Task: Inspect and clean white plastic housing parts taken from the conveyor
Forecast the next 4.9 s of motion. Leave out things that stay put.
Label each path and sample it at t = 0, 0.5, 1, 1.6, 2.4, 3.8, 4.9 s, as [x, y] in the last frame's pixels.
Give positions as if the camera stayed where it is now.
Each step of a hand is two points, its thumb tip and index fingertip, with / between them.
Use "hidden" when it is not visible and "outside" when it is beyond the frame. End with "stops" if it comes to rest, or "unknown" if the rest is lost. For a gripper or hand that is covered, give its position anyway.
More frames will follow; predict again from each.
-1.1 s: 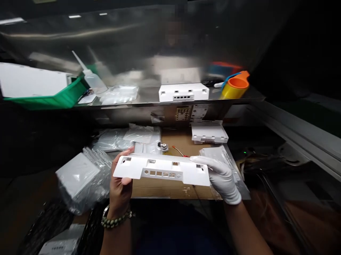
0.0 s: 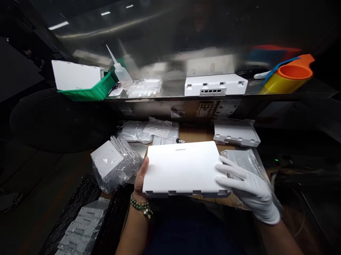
white plastic housing: [184, 169] [179, 167] [143, 169] [131, 171] [134, 169] [128, 165] [146, 168]
small white cleaning wipe: hidden hidden hidden [183, 143] [162, 147] [163, 158] [179, 143]
left hand: [148, 156]/[168, 153] [140, 156]/[162, 151] [112, 173]/[125, 163] [98, 180]/[108, 172] [98, 182]/[113, 167] [81, 192]/[103, 165] [130, 185]/[126, 179]
right hand: [228, 181]/[219, 180] [221, 173]/[215, 165] [182, 159]/[184, 158] [183, 144]/[184, 142] [162, 147]/[164, 144] [163, 154]/[164, 151] [179, 143]/[179, 141]

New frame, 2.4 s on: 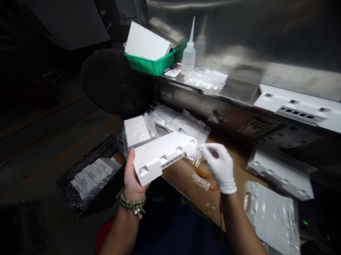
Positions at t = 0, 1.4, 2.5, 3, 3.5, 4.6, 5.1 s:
white plastic housing: [164, 155] [164, 149] [183, 162] [192, 168] [192, 159] [166, 145] [167, 148]
small white cleaning wipe: [201, 147] [212, 163] [227, 154] [227, 157] [222, 165] [223, 155] [211, 157]
left hand: [133, 151]/[147, 144] [121, 153]/[142, 139] [164, 171]/[162, 163] [166, 184]/[174, 171] [164, 150]/[176, 148] [140, 143]/[144, 134] [140, 143]/[143, 136]
right hand: [203, 148]/[204, 145] [214, 160]/[216, 156] [230, 155]/[225, 151] [231, 159]/[221, 157] [231, 162]/[225, 159] [222, 158]/[221, 155] [214, 161]/[211, 158]

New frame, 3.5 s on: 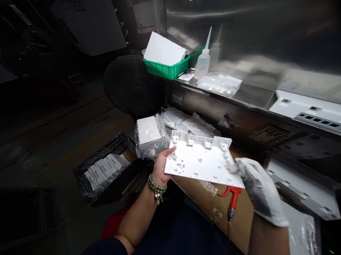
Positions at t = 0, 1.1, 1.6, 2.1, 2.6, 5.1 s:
white plastic housing: [202, 159] [177, 144] [178, 147] [183, 162] [183, 163] [135, 187]
red air blow gun: [233, 196] [233, 196] [233, 196] [233, 196] [233, 196] [172, 211]
small white cleaning wipe: [233, 167] [235, 158] [222, 159] [226, 139] [215, 145] hidden
left hand: [175, 148]/[187, 148] [155, 139]/[157, 133] [155, 140]/[156, 134] [153, 152]/[153, 138] [172, 159]/[167, 142] [132, 191]/[134, 189]
right hand: [244, 165]/[237, 162] [234, 160]/[233, 157] [225, 163]/[222, 160] [229, 142]/[228, 138] [217, 149]/[218, 144] [170, 225]/[169, 215]

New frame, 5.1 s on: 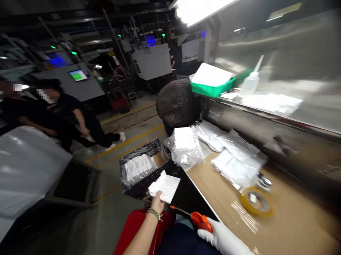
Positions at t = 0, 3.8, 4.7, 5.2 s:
white plastic housing: [165, 186] [332, 243] outside [238, 175]
clear plastic bag: hidden outside outside [236, 180]
left hand: [162, 188]/[163, 187] [261, 187]/[276, 182] [306, 242]/outside outside

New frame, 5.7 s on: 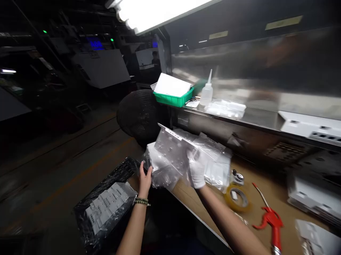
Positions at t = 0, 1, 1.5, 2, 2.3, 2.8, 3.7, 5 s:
white plastic housing: hidden hidden hidden hidden hidden [298, 215] [277, 212] [262, 202]

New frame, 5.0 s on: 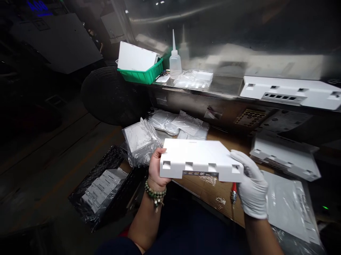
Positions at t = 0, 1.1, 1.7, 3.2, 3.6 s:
white plastic housing: [200, 160] [198, 157] [210, 159] [173, 141] [171, 143]
right hand: [232, 164]/[234, 154] [241, 173]/[233, 165] [236, 170]/[235, 161] [215, 145]/[216, 145] [212, 145]/[212, 146]

